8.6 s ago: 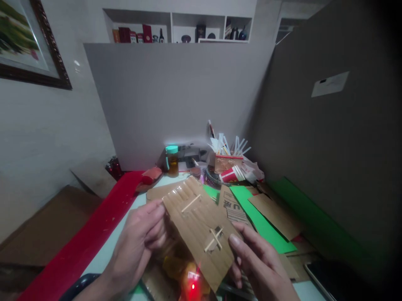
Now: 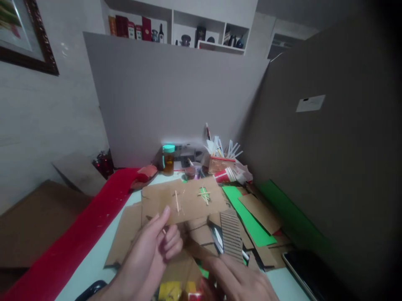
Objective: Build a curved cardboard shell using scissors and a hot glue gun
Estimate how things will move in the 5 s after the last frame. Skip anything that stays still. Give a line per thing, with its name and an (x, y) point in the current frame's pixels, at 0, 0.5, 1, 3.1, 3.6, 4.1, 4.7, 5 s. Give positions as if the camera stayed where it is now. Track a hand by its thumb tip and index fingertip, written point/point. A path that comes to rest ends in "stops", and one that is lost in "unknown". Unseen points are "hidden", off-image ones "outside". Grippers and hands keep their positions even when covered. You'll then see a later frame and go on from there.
cardboard panel with two windows: (190, 200) (196, 199) (203, 200) hidden (218, 221) (220, 234) (219, 234) (221, 231)
left hand: (172, 208)/(162, 231) (188, 209)/(189, 211) (190, 212)/(197, 213) unknown

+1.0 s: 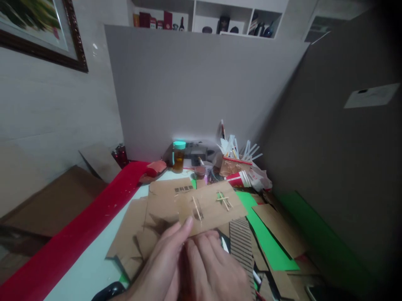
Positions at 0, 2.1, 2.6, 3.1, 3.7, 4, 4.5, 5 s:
cardboard panel with two windows: (210, 207) hidden (227, 239) (229, 252) (227, 256) (230, 255) (218, 263) (231, 227)
short wooden stick: hidden hidden (216, 245) (211, 245) (215, 252) (218, 251) (206, 242) (227, 195)

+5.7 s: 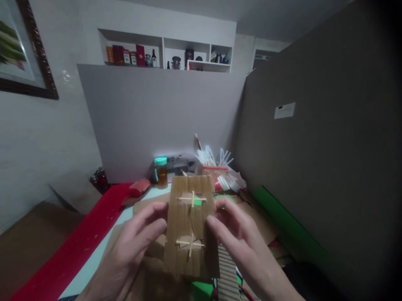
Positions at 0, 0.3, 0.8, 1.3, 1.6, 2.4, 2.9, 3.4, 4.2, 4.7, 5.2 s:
cardboard panel with two windows: (192, 226) (173, 246) (168, 260) (184, 279) (185, 284) (193, 258) (183, 247) (181, 248) (179, 255) (179, 255) (177, 260)
short wooden stick: (193, 200) (173, 221) (170, 232) hidden hidden (199, 239) (187, 223) (185, 227) (184, 221) (182, 228) hidden
left hand: (169, 211)/(173, 207) (173, 223)/(176, 207) (175, 230)/(178, 212) (190, 250)/(189, 232) (196, 248)/(195, 229) (195, 244)/(198, 232) (183, 232)/(192, 223) (183, 239)/(192, 226) (181, 240)/(189, 238) (183, 248)/(186, 239) (180, 250)/(185, 248)
right hand: (205, 213)/(207, 220) (189, 232)/(192, 242) (190, 242)/(192, 237) (186, 243)/(192, 237) (185, 239)/(191, 236) (198, 221)/(205, 211) (194, 235)/(185, 214) (192, 234)/(181, 210) (190, 236)/(183, 216) (183, 252)/(176, 251) (195, 264)/(174, 241)

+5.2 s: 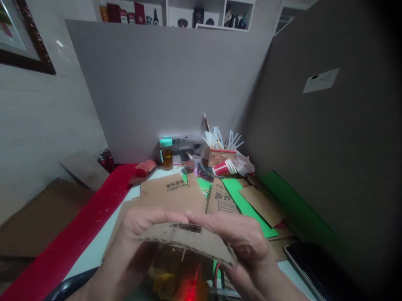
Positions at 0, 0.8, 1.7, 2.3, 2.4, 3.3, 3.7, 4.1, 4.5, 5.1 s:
cardboard panel with two windows: (188, 238) (180, 259) (186, 261) (199, 237) (205, 214) (191, 236) (188, 232) (191, 235) (192, 214) (185, 209)
left hand: (192, 229)/(197, 227) (190, 224)/(202, 226) (189, 226)/(197, 236) (193, 225)/(204, 210) (198, 221)/(204, 196) (187, 209)/(196, 191) (183, 209)/(191, 190) (185, 212)/(195, 209) (186, 207)/(189, 179) (173, 193)/(179, 181)
right hand: (207, 242)/(186, 220) (228, 284)/(187, 232) (189, 275)/(179, 227) (210, 231)/(196, 213) (211, 218)/(196, 203) (204, 217)/(194, 195) (208, 215)/(194, 204) (215, 227)/(198, 220) (223, 224)/(199, 207) (211, 211)/(199, 185)

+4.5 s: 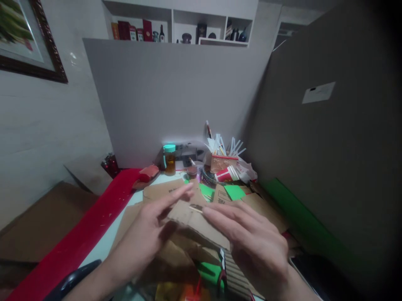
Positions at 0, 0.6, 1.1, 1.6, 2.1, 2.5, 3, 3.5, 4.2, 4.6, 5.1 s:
cardboard panel with two windows: (196, 221) (189, 216) (195, 214) (188, 228) (191, 228) (193, 218) (194, 221) (176, 234) (174, 248) (175, 248) (180, 249)
left hand: (190, 213)/(193, 185) (177, 199)/(183, 187) (185, 208)/(186, 182) (179, 231)/(191, 200) (182, 231)/(193, 204) (184, 226)/(193, 194) (185, 229)/(188, 192) (164, 252)/(169, 211) (165, 266)/(174, 218) (164, 267)/(173, 217) (164, 256)/(168, 212)
right hand: (227, 232)/(203, 214) (214, 218)/(203, 191) (219, 209)/(206, 196) (207, 219)/(194, 209) (195, 245)/(195, 203) (198, 233)/(197, 198) (197, 239)/(194, 198) (180, 256)/(176, 219) (184, 268)/(172, 234) (183, 267)/(173, 235) (179, 270)/(179, 223)

